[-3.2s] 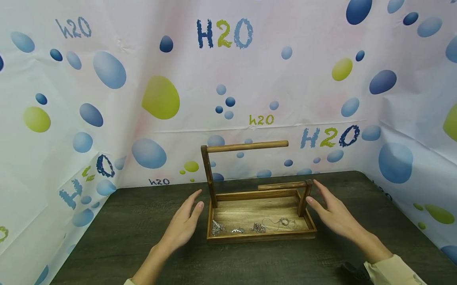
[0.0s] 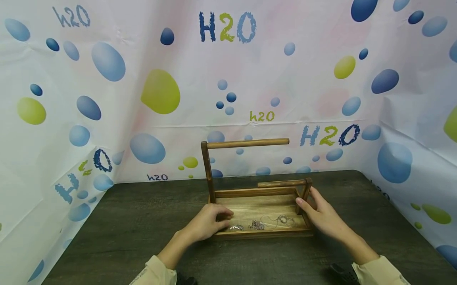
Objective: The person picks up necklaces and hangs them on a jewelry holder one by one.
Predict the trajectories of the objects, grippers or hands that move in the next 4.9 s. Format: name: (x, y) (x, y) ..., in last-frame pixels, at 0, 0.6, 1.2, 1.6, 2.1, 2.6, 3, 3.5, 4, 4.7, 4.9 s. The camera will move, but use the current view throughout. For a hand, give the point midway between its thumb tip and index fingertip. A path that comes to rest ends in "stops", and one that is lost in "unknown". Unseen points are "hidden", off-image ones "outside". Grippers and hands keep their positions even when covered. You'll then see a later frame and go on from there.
thin silver necklace with small pendant: (236, 227) (236, 227) (236, 227) (236, 227) (239, 228) (239, 227) (240, 227) (239, 226) (239, 224) (240, 220) (240, 218)
left hand: (233, 220) (234, 224) (236, 227) (237, 228) (237, 230) (237, 229) (236, 229) (237, 223) (237, 220) (237, 211) (238, 208)

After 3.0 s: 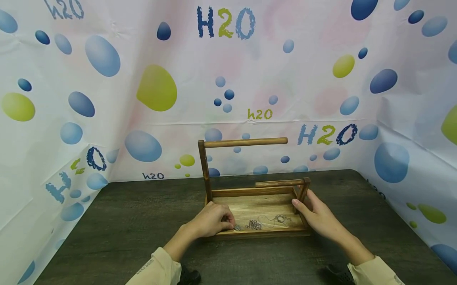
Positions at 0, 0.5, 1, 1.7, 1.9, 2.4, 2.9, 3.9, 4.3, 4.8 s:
thin silver necklace with small pendant: (237, 227) (236, 226) (237, 224) (237, 220) (237, 218) (237, 215) (238, 212) (236, 207) (238, 204) (241, 201)
left hand: (234, 229) (234, 223) (234, 220) (235, 211) (235, 207) (236, 201) (237, 196) (236, 183) (238, 179) (242, 175)

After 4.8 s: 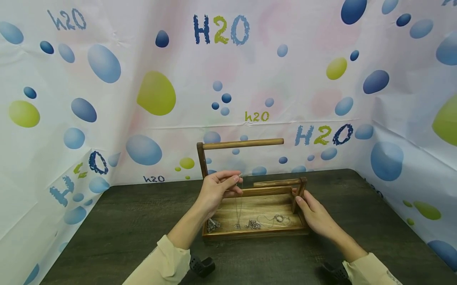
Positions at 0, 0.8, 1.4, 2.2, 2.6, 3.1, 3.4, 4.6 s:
thin silver necklace with small pendant: (239, 201) (241, 197) (243, 190) (243, 185) (245, 182) (247, 178) (249, 177) (260, 173)
left hand: (239, 176) (242, 168) (242, 161) (243, 157) (245, 153) (249, 149) (253, 148) (263, 144)

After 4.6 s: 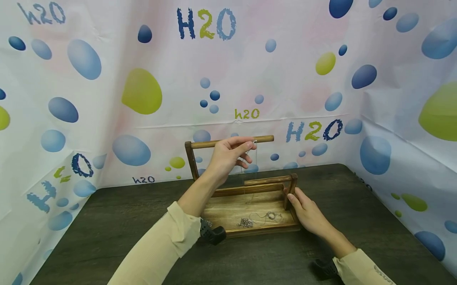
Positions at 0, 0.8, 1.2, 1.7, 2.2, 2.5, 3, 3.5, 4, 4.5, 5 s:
thin silver necklace with small pendant: (251, 173) (257, 170) (261, 167) (264, 166) (271, 164) (275, 163) (281, 161) (280, 162) (275, 160) (274, 159) (271, 159)
left hand: (253, 142) (261, 141) (266, 139) (270, 136) (279, 134) (283, 134) (291, 132) (290, 132) (284, 131) (281, 128) (275, 128)

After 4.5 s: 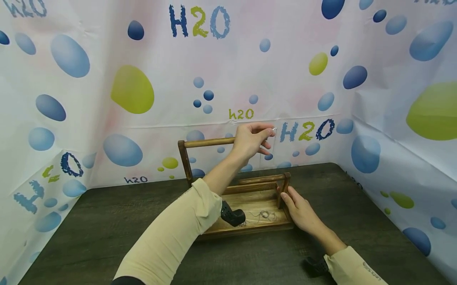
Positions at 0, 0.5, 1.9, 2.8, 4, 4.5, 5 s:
thin silver necklace with small pendant: (268, 159) (264, 159) (263, 156) (262, 155) (242, 154) (232, 155) (218, 157)
left hand: (274, 128) (269, 128) (268, 125) (265, 126) (243, 127) (230, 127) (215, 130)

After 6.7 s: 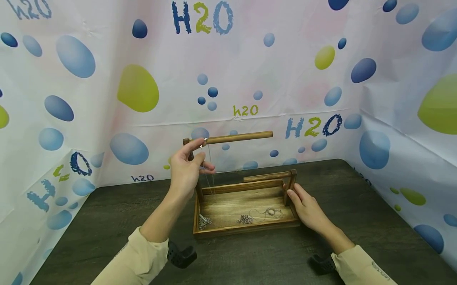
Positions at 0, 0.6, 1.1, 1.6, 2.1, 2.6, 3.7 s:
left hand: (204, 146) (206, 153) (208, 159) (208, 161) (205, 165) (205, 167) (232, 186)

